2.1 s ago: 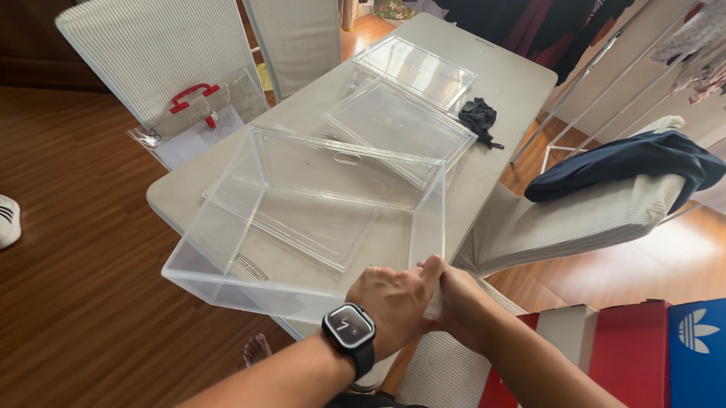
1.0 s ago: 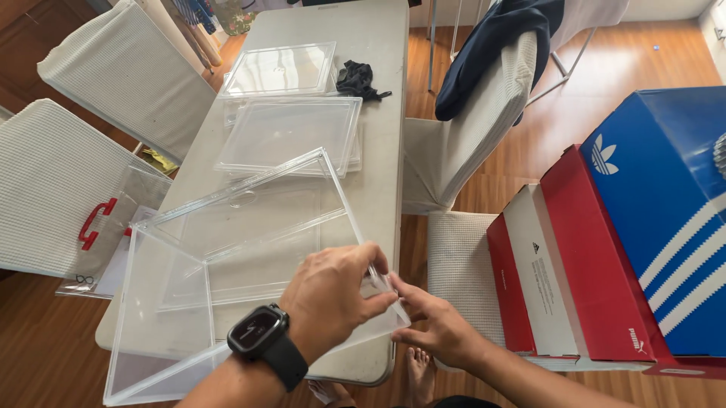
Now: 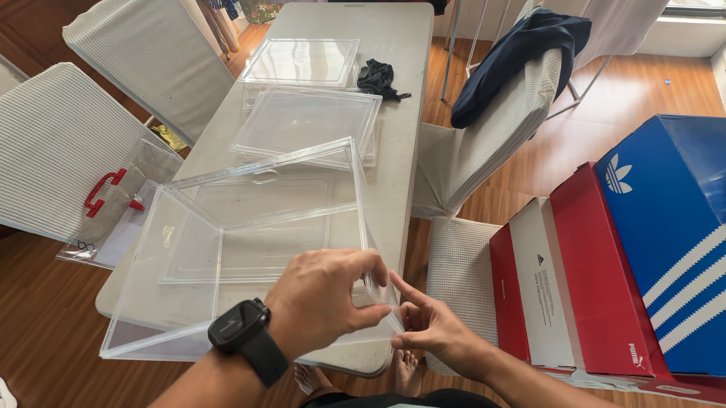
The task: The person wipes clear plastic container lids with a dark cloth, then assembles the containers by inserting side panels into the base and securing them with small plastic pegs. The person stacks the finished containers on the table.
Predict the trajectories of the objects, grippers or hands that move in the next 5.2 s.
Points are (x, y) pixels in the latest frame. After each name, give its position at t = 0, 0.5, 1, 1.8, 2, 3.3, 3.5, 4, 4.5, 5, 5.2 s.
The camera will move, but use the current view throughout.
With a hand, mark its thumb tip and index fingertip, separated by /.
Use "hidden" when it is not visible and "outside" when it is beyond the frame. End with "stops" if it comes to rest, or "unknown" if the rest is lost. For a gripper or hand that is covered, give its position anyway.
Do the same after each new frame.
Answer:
clear plastic four-walled container frame: (259, 255) (254, 251) (258, 262) (273, 268) (273, 252) stops
large clear plastic lid panel: (252, 230) (252, 230) (252, 230) (252, 230) (272, 242) outside (136, 86) (288, 225) (304, 228) (307, 227) (311, 230)
left hand: (389, 309)/(378, 283) (379, 307)/(371, 279) (398, 337)/(389, 310) (134, 250)/(143, 247) (194, 259)/(179, 246) outside outside (151, 198)/(165, 193) (178, 204)/(176, 200) (178, 196)/(179, 192) (183, 200)/(185, 198)
right hand: (392, 342)/(392, 275) (388, 329)/(386, 283) (409, 316)/(399, 299) (382, 172)/(382, 162) (334, 170)/(342, 144) (326, 119)/(323, 130) (322, 90)/(293, 143) (352, 182)/(360, 160) (339, 193)/(366, 172) (345, 185)/(371, 169) (352, 193)/(378, 178)

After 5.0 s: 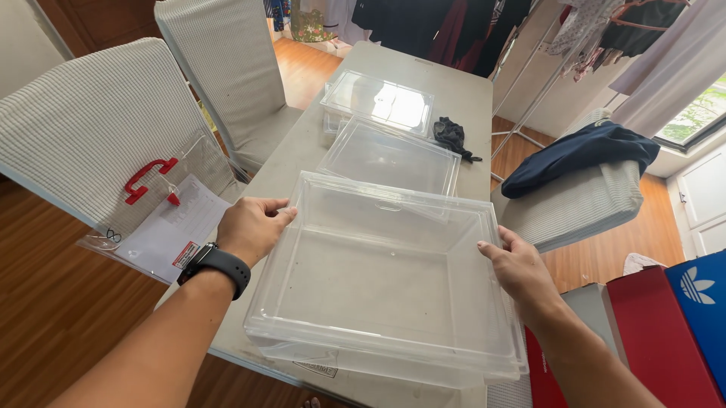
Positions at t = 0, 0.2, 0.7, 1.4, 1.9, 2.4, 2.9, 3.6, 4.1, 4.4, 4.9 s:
clear plastic four-walled container frame: (386, 286) (386, 286) (378, 280) (385, 291) (391, 295) (383, 297) (370, 294) (370, 298) (371, 300) (380, 305) (382, 284)
large clear plastic lid panel: (388, 269) (388, 271) (380, 275) (384, 288) (393, 287) (382, 290) (365, 291) (365, 294) (368, 295) (377, 297) (379, 265)
left hand: (295, 213)/(285, 206) (295, 217)/(285, 213) (296, 172)/(304, 187) (306, 187)/(306, 190) (335, 190)/(349, 172) (442, 214)/(433, 214) (473, 219)/(451, 222) (484, 225)/(466, 227) (487, 227)/(471, 227) (444, 248)/(434, 227) (521, 326)/(505, 277)
right hand: (483, 245)/(496, 232) (479, 252)/(493, 241) (477, 200)/(463, 211) (472, 208)/(457, 216) (488, 202)/(467, 219) (483, 214)/(464, 223) (480, 215)/(462, 224) (494, 231)/(469, 230) (489, 239)/(470, 235) (487, 284)/(478, 256) (512, 311)/(489, 297)

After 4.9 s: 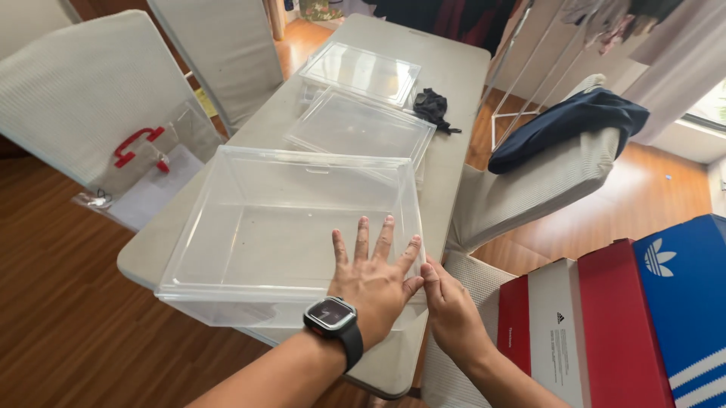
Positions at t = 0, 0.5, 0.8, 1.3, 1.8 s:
clear plastic four-walled container frame: (304, 240) (304, 240) (304, 240) (308, 234) (288, 189)
large clear plastic lid panel: (301, 222) (301, 222) (301, 222) (308, 215) (292, 268)
left hand: (421, 277)/(419, 232) (264, 233)/(259, 206) (197, 235)/(182, 206) (199, 196)/(212, 196) (80, 207)/(149, 189)
right hand: (426, 266)/(415, 255) (317, 264)/(309, 221) (249, 282)/(231, 242) (408, 201)/(406, 215) (463, 166)/(421, 157)

